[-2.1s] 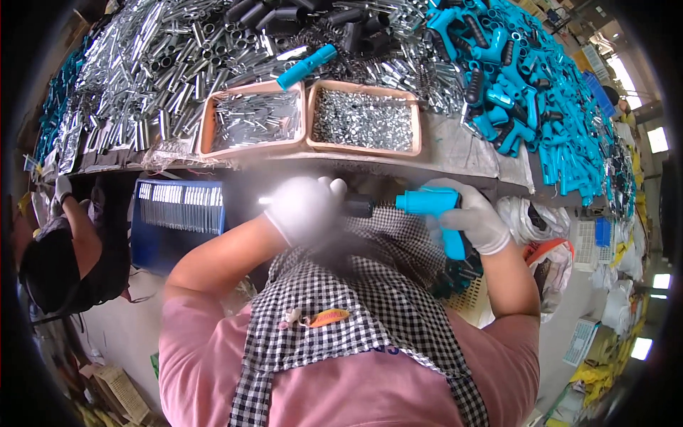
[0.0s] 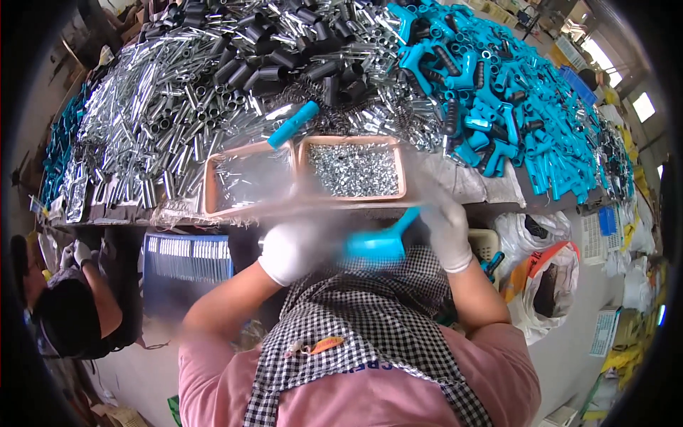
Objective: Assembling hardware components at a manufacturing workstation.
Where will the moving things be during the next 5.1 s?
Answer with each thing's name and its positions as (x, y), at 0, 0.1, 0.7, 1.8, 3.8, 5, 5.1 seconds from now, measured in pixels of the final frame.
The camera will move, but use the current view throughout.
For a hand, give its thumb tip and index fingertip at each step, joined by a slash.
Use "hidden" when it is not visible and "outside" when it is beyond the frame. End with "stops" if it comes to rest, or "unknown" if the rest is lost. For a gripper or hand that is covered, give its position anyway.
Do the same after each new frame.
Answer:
teal pistol-grip handle: (384, 243) (379, 235) (389, 274) (369, 244) hidden hidden hidden
tool barrel assembly with black sleeve: (309, 248) (307, 245) (322, 279) (310, 223) hidden (366, 254) (365, 252)
left hand: (326, 248)/(328, 234) (320, 253)/(322, 239) (327, 274)/(322, 262) (302, 192)/(297, 160) (361, 259)/(360, 245) (362, 257)/(367, 251) (359, 256)/(366, 251)
right hand: (412, 242)/(413, 201) (406, 263)/(396, 226) (405, 230)/(385, 206) (370, 252)/(355, 248) (414, 203)/(414, 198) (376, 257)/(380, 248) (373, 258)/(375, 243)

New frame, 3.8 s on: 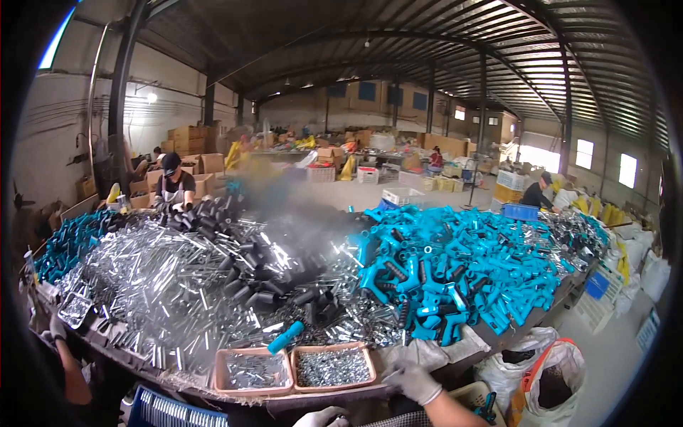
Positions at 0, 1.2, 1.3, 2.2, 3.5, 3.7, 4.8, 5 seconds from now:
tool barrel assembly with black sleeve: hidden (353, 421) (351, 419) (355, 422) (352, 425) outside outside outside
left hand: (347, 420)/(346, 414) (350, 424)/(354, 421) (347, 423)/(353, 421) (348, 420)/(356, 423) (352, 425)/(361, 425) outside/(359, 426) outside outside
right hand: (386, 381)/(386, 377) (360, 420)/(363, 414) (357, 419)/(358, 410) (361, 424)/(355, 417) (366, 426)/(364, 418) outside/(366, 423) outside (369, 424)/outside

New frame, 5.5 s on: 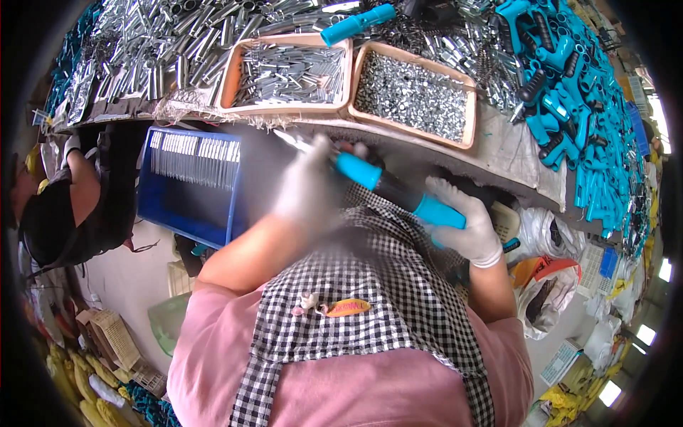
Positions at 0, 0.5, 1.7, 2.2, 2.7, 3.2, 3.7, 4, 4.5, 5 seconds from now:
teal pistol-grip handle: (440, 216) (411, 207) hidden hidden (388, 211) (535, 300) (482, 223) hidden hidden hidden
tool barrel assembly with black sleeve: (363, 174) (385, 184) hidden hidden (364, 172) (505, 253) hidden hidden hidden hidden
left hand: (316, 135)/(336, 141) (402, 189)/(406, 198) (334, 197)/(330, 195) (344, 202)/(340, 199) (362, 149)/(375, 161) (436, 251)/(438, 229) (405, 229)/(404, 222) (407, 226)/(403, 221) (378, 97)/(375, 90) (335, 30)/(353, 8)
right hand: (432, 231)/(427, 183) (403, 202)/(402, 207) (340, 158)/(336, 159) (330, 181)/(327, 177) (391, 218)/(385, 191) (526, 307)/(532, 283) (478, 220)/(480, 221) (461, 221)/(465, 220) (492, 192)/(492, 188) (422, 147)/(426, 144)

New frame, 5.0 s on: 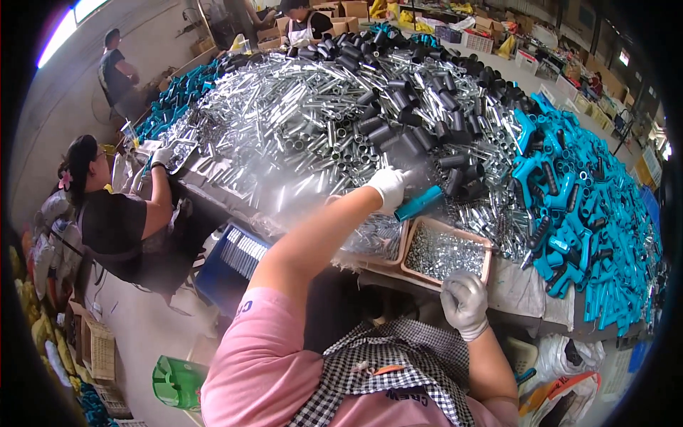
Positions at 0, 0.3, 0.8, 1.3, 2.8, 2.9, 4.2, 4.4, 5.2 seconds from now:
slotted steel cylinder: hidden hidden hidden (530, 172) (440, 300) (440, 307) (392, 331) (402, 333) (401, 330)
dark coil spring: hidden hidden hidden hidden (413, 283) (411, 293) hidden hidden (385, 326)
left hand: (394, 197)/(409, 179) (398, 195)/(413, 183) (411, 189)/(406, 180) (385, 148)/(381, 140) (398, 292)/(411, 282) (400, 303)/(412, 292) (389, 341)/(388, 331) (396, 343)/(390, 329) (396, 342)/(390, 330)
right hand: (444, 290)/(448, 288) (472, 215)/(475, 204) (481, 165)/(489, 152) (532, 172)/(531, 161) (451, 312)/(452, 299) (444, 315)/(445, 303) (386, 339)/(378, 311) (396, 336)/(389, 304) (409, 334)/(394, 309)

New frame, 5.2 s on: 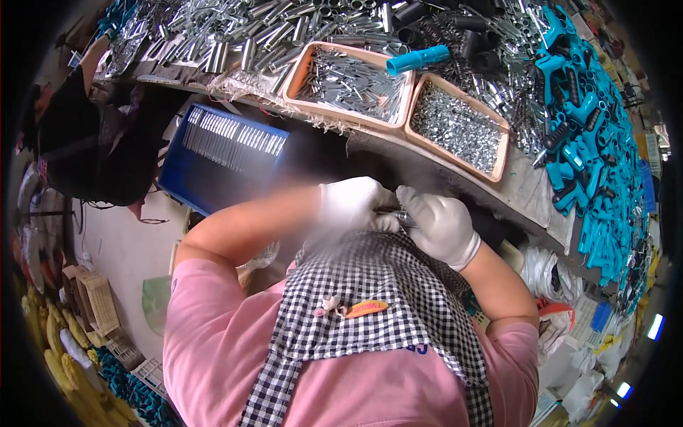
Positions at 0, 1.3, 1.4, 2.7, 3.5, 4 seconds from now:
slotted steel cylinder: (403, 217) (422, 207) (421, 206) (405, 227) (390, 211) (385, 206)
dark coil spring: (384, 210) (373, 189) (372, 186) (384, 220) hidden hidden
left hand: (398, 232)/(388, 214) (368, 214)/(368, 190) (370, 209)/(371, 187) (390, 238)/(389, 218) (296, 147)/(285, 139) (277, 153)/(270, 151)
right hand: (412, 223)/(398, 188) (430, 219)/(433, 186) (427, 220)/(431, 187) (411, 236)/(415, 220) (392, 228)/(394, 209) (385, 224)/(392, 206)

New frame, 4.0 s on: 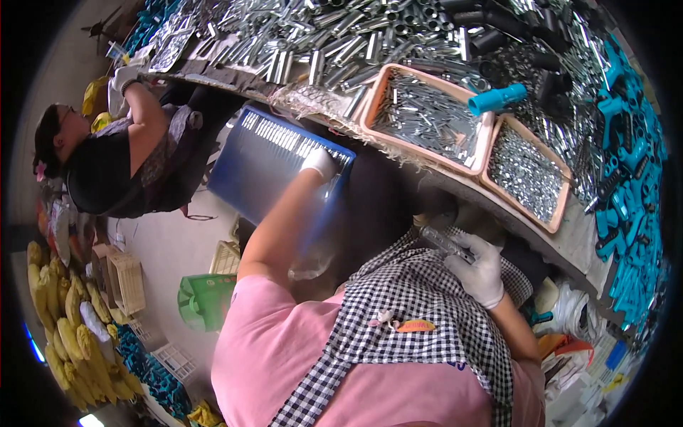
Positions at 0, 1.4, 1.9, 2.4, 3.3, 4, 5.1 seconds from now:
teal plastic tube: (497, 99) (497, 99) (497, 99) (497, 99) (467, 227) (461, 272) (467, 263)
slotted steel cylinder: (447, 244) (476, 262) (472, 259) (482, 258) (497, 270) hidden hidden
steel firing pin rod: (333, 163) (450, 235) (454, 236) hidden hidden hidden hidden
left hand: (334, 166)/(326, 162) (442, 218)/(447, 223) (453, 230)/(455, 231) (496, 224)/(498, 178) (473, 212)/(470, 198) (471, 256)/(458, 253) (481, 236)/(477, 241)
right hand: (445, 262)/(453, 244) (472, 276)/(484, 260) (465, 278)/(477, 256) (473, 275)/(485, 258) (489, 279)/(502, 264) (452, 292)/(459, 260) (461, 280)/(470, 264)

